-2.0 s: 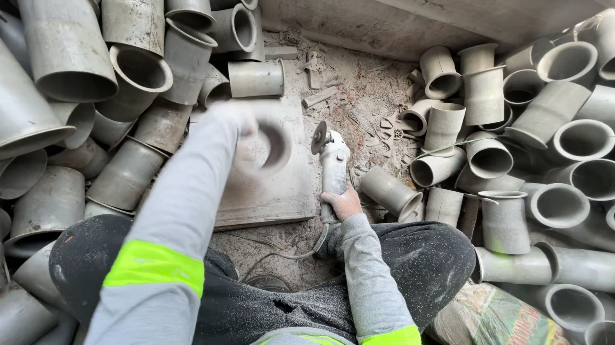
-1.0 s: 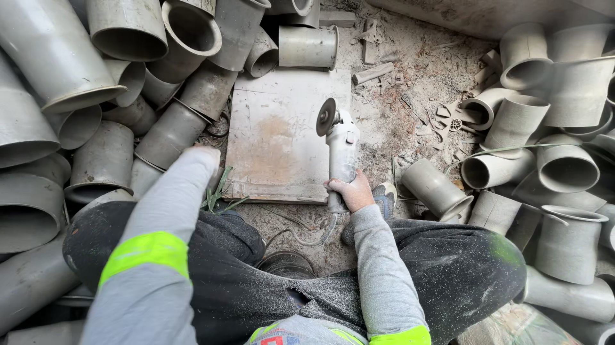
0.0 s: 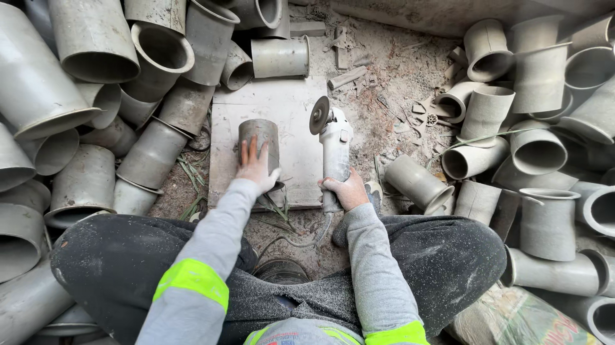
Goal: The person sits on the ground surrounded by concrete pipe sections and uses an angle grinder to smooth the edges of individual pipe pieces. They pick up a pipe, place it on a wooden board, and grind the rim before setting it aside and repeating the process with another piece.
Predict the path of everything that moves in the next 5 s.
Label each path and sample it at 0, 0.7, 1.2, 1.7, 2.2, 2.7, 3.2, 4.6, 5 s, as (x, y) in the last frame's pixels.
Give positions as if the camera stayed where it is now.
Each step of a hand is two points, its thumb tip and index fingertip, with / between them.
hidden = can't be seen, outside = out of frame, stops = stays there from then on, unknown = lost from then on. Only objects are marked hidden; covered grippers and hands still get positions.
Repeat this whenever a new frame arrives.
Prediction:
white angle grinder: (334, 149) (313, 132) (301, 112) (300, 110) (299, 112) (298, 116) (300, 121) (304, 141) (305, 145)
dark gray flanged pipe section: (258, 146) (278, 142) stops
left hand: (280, 170)/(265, 137) (272, 171)/(259, 150) stops
right hand: (325, 180)/(332, 169) (306, 165)/(316, 151) (297, 141)/(310, 129) (296, 140)/(308, 129) (296, 141)/(310, 130) (296, 145)/(310, 132) (298, 150)/(313, 138) (300, 171)/(313, 155) (300, 175)/(313, 158)

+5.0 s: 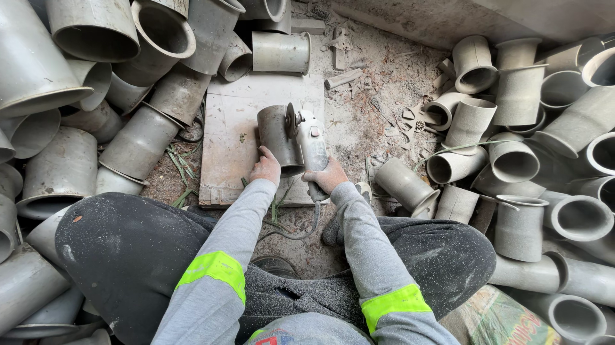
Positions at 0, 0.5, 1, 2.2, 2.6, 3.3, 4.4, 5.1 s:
white angle grinder: (311, 147) (314, 153) (315, 161) (318, 173) (316, 178) (347, 166) (322, 163) (335, 154)
dark gray flanged pipe section: (279, 139) (279, 138) (279, 138) (279, 137) (277, 135) outside hidden hidden
left hand: (270, 163)/(258, 146) (271, 162)/(259, 145) (271, 163)/(259, 145) (272, 163)/(260, 144) (268, 162)/(257, 144) (407, 29)/(400, 11) (179, 244)/(174, 244) (148, 226)/(143, 225)
right hand: (305, 177)/(317, 161) (308, 186)/(322, 171) (309, 193)/(325, 176) (312, 206)/(327, 188) (313, 210)/(325, 191) (334, 192)/(338, 189) (314, 194)/(323, 182) (326, 185)/(332, 175)

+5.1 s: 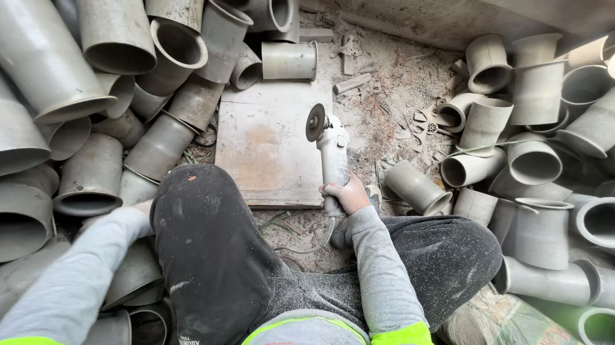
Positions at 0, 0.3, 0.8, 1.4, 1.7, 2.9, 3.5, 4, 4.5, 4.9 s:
white angle grinder: (333, 155) (331, 151) (339, 148) (340, 144) (338, 145) (304, 101) (300, 100) (301, 103) (301, 108) (301, 111)
gray flanged pipe section: hidden hidden (193, 106) (265, 159) (267, 160) (280, 129) stops
left hand: (161, 228)/(156, 227) (168, 212)/(163, 209) (184, 88)/(188, 77) (260, 150)/(262, 132) (261, 179)/(254, 164) (266, 155)/(259, 142) stops
right hand: (324, 186)/(331, 176) (321, 185)/(329, 173) (327, 182)/(337, 168) (327, 181)/(338, 166) (325, 178)/(335, 165) (297, 131)/(310, 121) (294, 129)/(310, 120) (294, 131)/(309, 122) (294, 135)/(309, 125) (294, 139)/(309, 128)

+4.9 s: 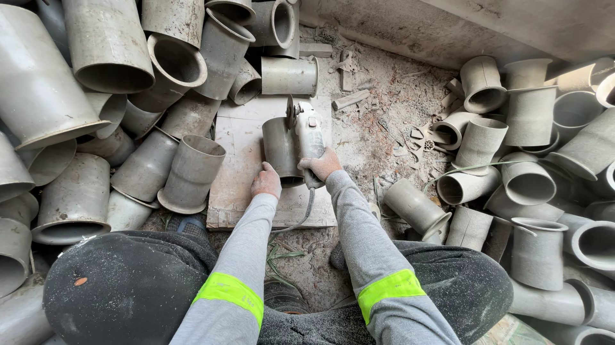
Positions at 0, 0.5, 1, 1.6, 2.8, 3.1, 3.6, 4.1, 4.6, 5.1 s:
white angle grinder: (308, 137) (310, 144) (310, 150) (310, 156) (313, 171) (314, 174) (315, 181) (315, 185) (316, 188) (363, 178)
gray flanged pipe section: (282, 150) (282, 151) (281, 151) (281, 151) (281, 151) (282, 152) (282, 151) (282, 151) (282, 148) (292, 159)
left hand: (270, 176)/(262, 163) (270, 175)/(261, 164) (270, 175)/(261, 164) (271, 176)/(261, 163) (271, 175)/(262, 164) (271, 174)/(262, 164) (271, 173)/(263, 164) (271, 173)/(263, 163) (272, 172)/(263, 163) (290, 154)/(278, 155)
right hand: (302, 166)/(316, 154) (302, 173)/(315, 162) (303, 181)/(319, 168) (304, 187)/(318, 175) (306, 202)/(319, 187) (306, 206)/(321, 189) (307, 213)/(323, 197) (308, 218)/(324, 200) (308, 221)/(324, 203) (348, 210)/(358, 197)

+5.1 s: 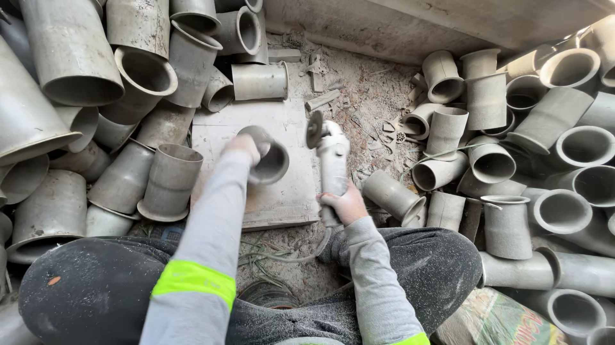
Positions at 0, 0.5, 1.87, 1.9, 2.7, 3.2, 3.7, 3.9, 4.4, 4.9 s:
white angle grinder: (332, 165) (330, 166) (312, 165) (312, 165) (277, 125) (275, 124) (275, 127) (274, 128) (276, 132) (278, 138)
gray flanged pipe section: (170, 182) hidden (250, 159) (250, 159) (257, 155) stops
left hand: (262, 152)/(251, 154) (253, 30)/(252, 28) (250, 190)/(227, 164) (249, 189)/(226, 166) (247, 180)/(234, 162) stops
right hand: (321, 197)/(330, 184) (319, 194)/(327, 185) (303, 195)/(312, 183) (302, 195)/(312, 182) (274, 153)/(286, 143) (271, 152)/(286, 142) (271, 154)/(287, 144) (272, 156)/(287, 145) (273, 161)/(285, 147) (275, 167)/(285, 157)

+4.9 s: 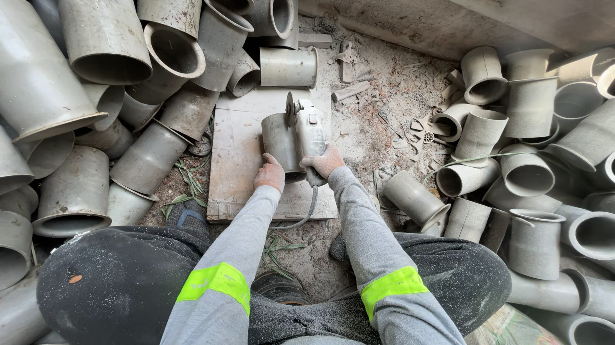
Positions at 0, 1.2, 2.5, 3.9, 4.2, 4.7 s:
white angle grinder: (310, 134) (312, 149) (316, 165) (319, 179) stops
right hand: (304, 164)/(315, 154) (307, 179)/(320, 167) (309, 195)/(322, 180) (310, 212)/(326, 193) (310, 213)/(326, 194) (312, 217)/(330, 197)

